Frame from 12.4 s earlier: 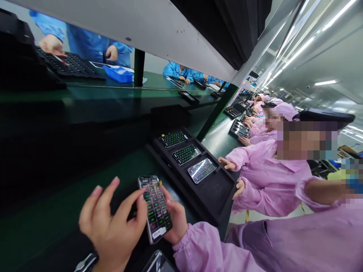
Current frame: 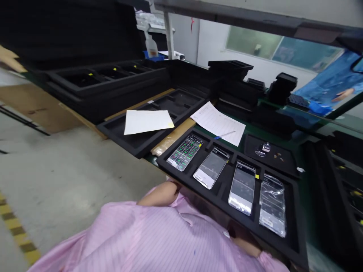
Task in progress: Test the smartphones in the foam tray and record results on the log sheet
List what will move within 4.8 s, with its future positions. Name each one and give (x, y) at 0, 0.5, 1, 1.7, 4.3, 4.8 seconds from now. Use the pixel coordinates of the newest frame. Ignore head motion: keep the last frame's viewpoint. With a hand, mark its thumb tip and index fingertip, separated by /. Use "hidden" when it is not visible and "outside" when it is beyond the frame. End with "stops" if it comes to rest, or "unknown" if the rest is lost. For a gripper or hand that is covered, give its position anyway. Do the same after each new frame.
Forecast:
left hand: (181, 194)/(180, 193) (168, 151)/(173, 154) (189, 151)/(199, 148) (221, 166)/(213, 147) (172, 160)/(188, 134) (193, 139)/(195, 141)

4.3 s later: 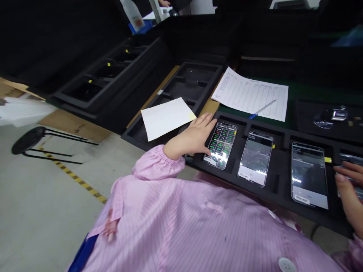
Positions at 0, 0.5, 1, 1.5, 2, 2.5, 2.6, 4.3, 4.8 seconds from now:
smartphone with yellow tag: (221, 144) (221, 144) (223, 141) (226, 138) (227, 138) (222, 140) stops
smartphone with yellow tag: (256, 158) (256, 158) (256, 158) (256, 158) (256, 158) (256, 158) (264, 157) (258, 153) (258, 153)
smartphone with yellow tag: (309, 175) (309, 175) (309, 175) (309, 175) (309, 175) (309, 175) (309, 175) (309, 175) (331, 175)
small metal test plug: hidden hidden hidden outside outside (336, 168) (335, 171) hidden hidden
small metal test plug: hidden hidden hidden hidden hidden hidden hidden (354, 116) outside
left hand: (208, 155)/(216, 120) (226, 125)/(226, 126) (231, 120)/(232, 120) (233, 143)/(233, 134) (231, 142)/(232, 133) (260, 158)/(256, 136) (265, 157)/(258, 135) (291, 172)/(293, 145) (337, 180)/(326, 166)

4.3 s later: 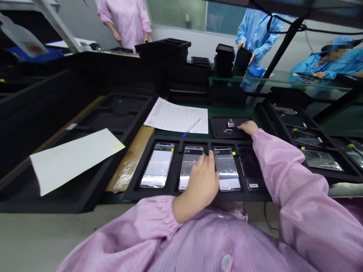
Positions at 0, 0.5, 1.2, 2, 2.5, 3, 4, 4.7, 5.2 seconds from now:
smartphone with yellow tag: (227, 168) (233, 166) (225, 150) (230, 169) (227, 169) stops
smartphone in wrinkled plastic film: (251, 168) (251, 168) (251, 168) (251, 168) (251, 168) (258, 155) (256, 150) (273, 168) (274, 166)
small metal test plug: (239, 126) (244, 157) (237, 180) hidden hidden hidden hidden hidden hidden
small metal test plug: hidden hidden (245, 129) (239, 123) (262, 126) (280, 173) (259, 186) hidden hidden
left hand: (213, 174)/(211, 153) (237, 169)/(231, 161) (226, 155)/(217, 146) (231, 172)/(224, 156) unknown
right hand: (235, 123)/(242, 126) (248, 158)/(246, 151) (237, 180)/(240, 187) (241, 126)/(236, 123) (263, 126)/(260, 127) (285, 180)/(281, 170) (264, 184)/(263, 175) (257, 180)/(273, 160) (287, 172)/(257, 157)

